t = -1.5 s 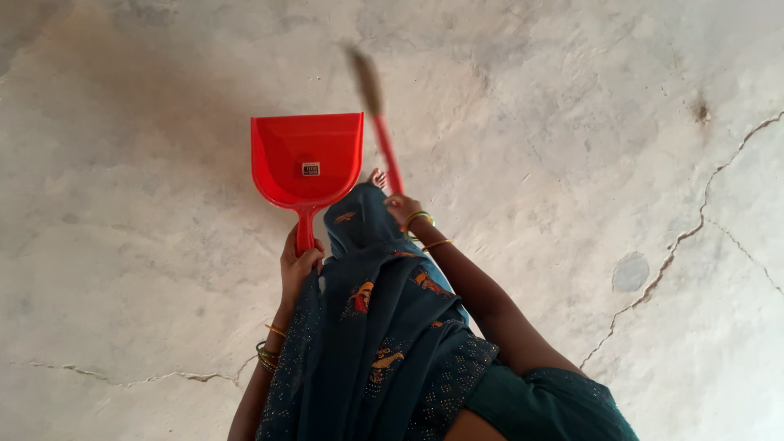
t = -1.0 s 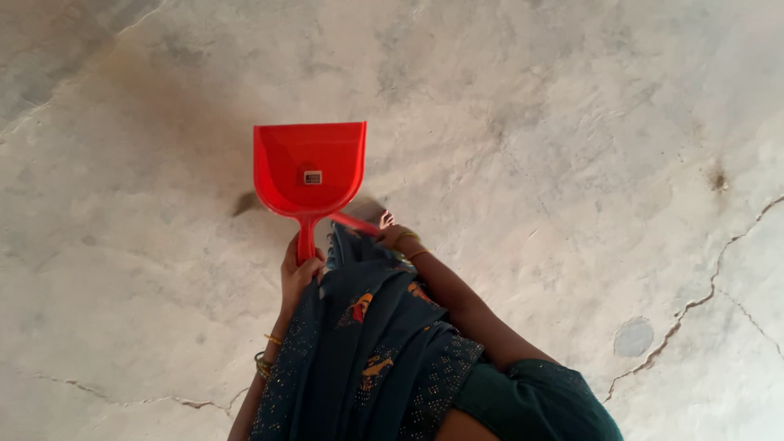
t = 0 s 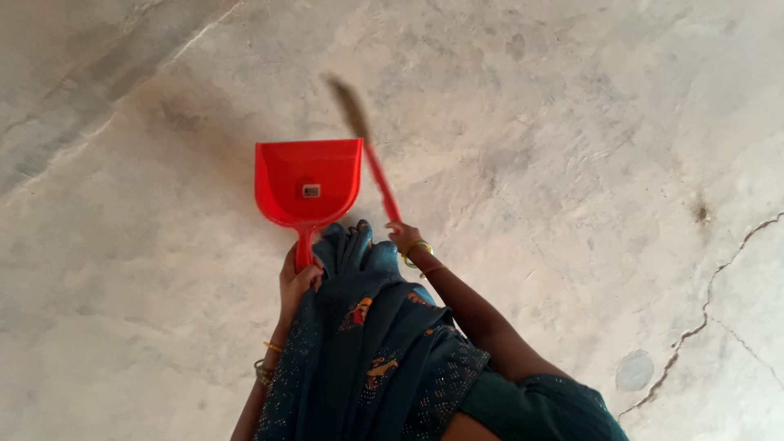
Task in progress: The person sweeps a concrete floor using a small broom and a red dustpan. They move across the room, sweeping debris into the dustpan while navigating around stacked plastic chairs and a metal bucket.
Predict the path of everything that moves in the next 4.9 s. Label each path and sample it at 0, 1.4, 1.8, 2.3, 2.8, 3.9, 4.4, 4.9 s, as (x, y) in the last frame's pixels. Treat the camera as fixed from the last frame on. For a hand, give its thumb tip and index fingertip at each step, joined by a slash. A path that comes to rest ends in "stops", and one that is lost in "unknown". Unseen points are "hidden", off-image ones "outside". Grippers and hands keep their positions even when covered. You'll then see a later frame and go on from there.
red plastic dustpan: (309, 190) (246, 45) outside outside outside outside outside outside
small broom with red handle: (369, 149) (317, 70) (299, 76) outside outside outside outside outside
left hand: (315, 272)/(307, 242) (248, 121)/(247, 98) (265, 64)/(263, 42) (289, 26)/(288, 4) (286, 21)/(281, 1) outside outside outside
right hand: (384, 231)/(381, 220) (331, 119)/(328, 116) (339, 108)/(328, 111) (391, 29)/(389, 28) (329, 15)/(326, 17) outside outside outside

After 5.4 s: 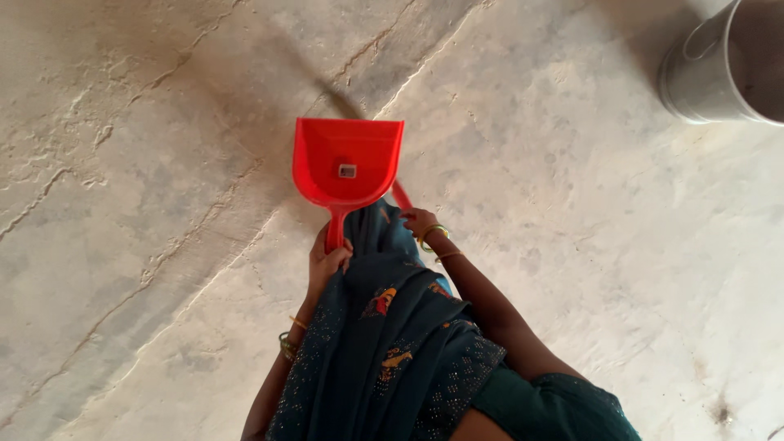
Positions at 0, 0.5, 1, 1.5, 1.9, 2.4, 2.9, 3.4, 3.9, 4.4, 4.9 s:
red plastic dustpan: (347, 169) (334, 90) (323, 34) outside outside outside outside outside outside outside outside
small broom with red handle: (397, 189) (396, 126) (432, 24) (376, 65) outside outside outside outside outside outside outside
left hand: (344, 252)/(337, 219) (328, 174)/(324, 144) (311, 119)/(310, 89) (341, 66)/(333, 42) (372, 9)/outside outside outside outside outside outside outside
right hand: (399, 223)/(394, 214) (414, 178)/(413, 165) (401, 119)/(404, 109) (396, 82)/(386, 86) (483, 26)/(474, 26) outside outside outside outside outside outside

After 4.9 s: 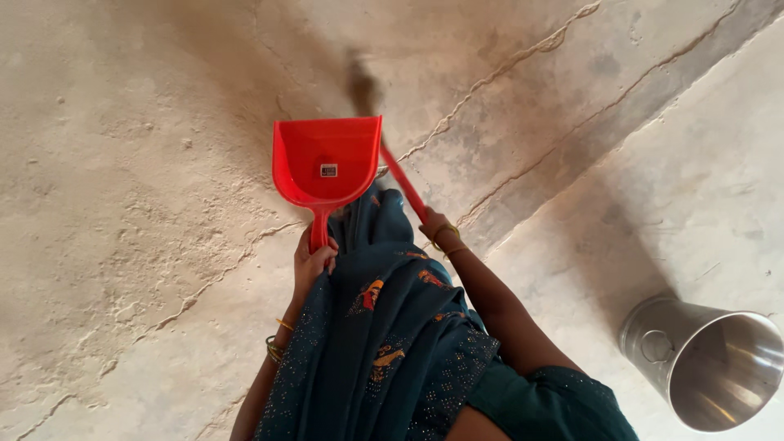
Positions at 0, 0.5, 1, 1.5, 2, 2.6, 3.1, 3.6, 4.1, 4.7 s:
red plastic dustpan: (326, 168) (309, 129) (265, 104) (277, 96) (315, 63) (357, 17) (354, 24) outside outside outside
small broom with red handle: (386, 152) (431, 115) (348, 124) (403, 83) (426, 97) (474, 20) (460, 52) (410, 35) (529, 16) outside
left hand: (330, 252)/(323, 220) (293, 211)/(293, 180) (255, 191)/(255, 156) (260, 181)/(263, 147) (304, 146)/(303, 116) (348, 106)/(343, 74) (352, 109)/(344, 81) (356, 86)/(351, 57) (353, 18)/outside outside
right hand: (414, 224)/(420, 203) (421, 209)/(440, 207) (370, 202)/(379, 194) (414, 198)/(431, 188) (430, 179)/(444, 176) (475, 133)/(492, 128) (466, 130)/(475, 125) (454, 109)/(460, 96) (483, 88)/(489, 91) (424, 47)/(431, 36)

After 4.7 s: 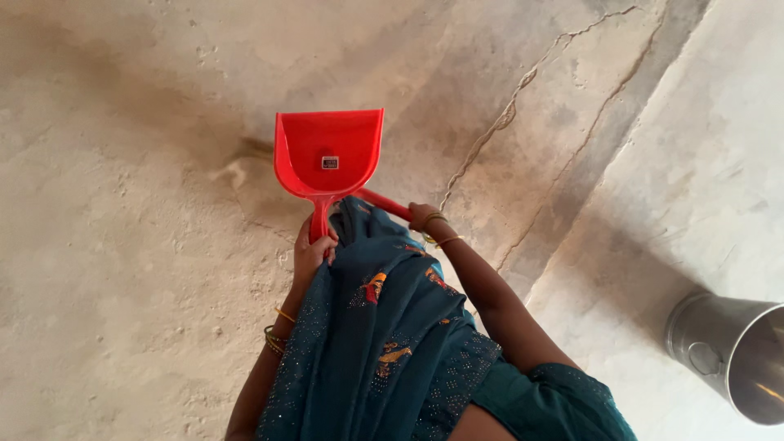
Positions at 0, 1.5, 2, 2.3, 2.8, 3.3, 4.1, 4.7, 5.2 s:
red plastic dustpan: (327, 160) (345, 12) outside outside outside outside outside outside outside
small broom with red handle: (365, 195) (420, 37) outside outside outside outside outside outside outside
left hand: (332, 241)/(325, 209) (347, 100)/(340, 72) (319, 76)/(311, 52) (289, 5)/outside outside outside outside outside outside
right hand: (406, 227)/(408, 211) (444, 120)/(452, 123) (453, 58)/(457, 65) (401, 68)/(411, 66) (382, 17)/(389, 11) outside outside outside outside

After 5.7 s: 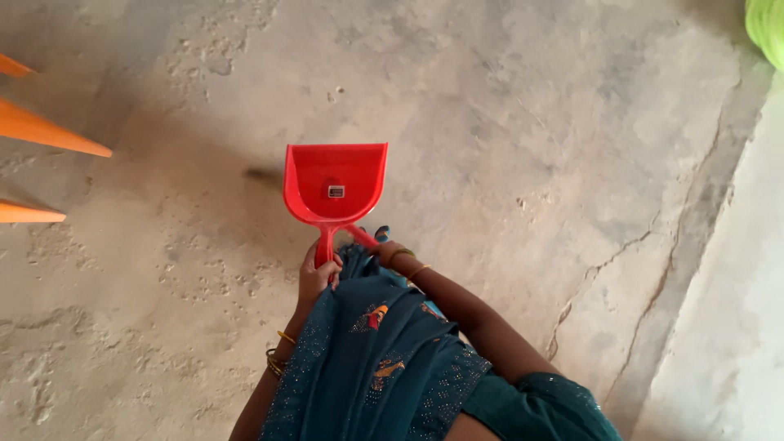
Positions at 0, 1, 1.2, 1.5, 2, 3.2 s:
red plastic dustpan: (333, 189) (292, 146) (286, 130) (278, 104) (301, 52) (314, 1)
small broom with red handle: (354, 230) (371, 113) (331, 168) (323, 151) (436, 68) (445, 55)
left hand: (336, 267)/(330, 236) (290, 218)/(289, 193) (288, 203)/(289, 186) (284, 175)/(279, 153) (303, 125)/(300, 100) (299, 67)/(302, 47)
right hand: (376, 258)/(362, 254) (377, 205)/(367, 199) (348, 195)/(334, 195) (357, 183)/(345, 181) (413, 106)/(406, 102) (415, 85)/(410, 86)

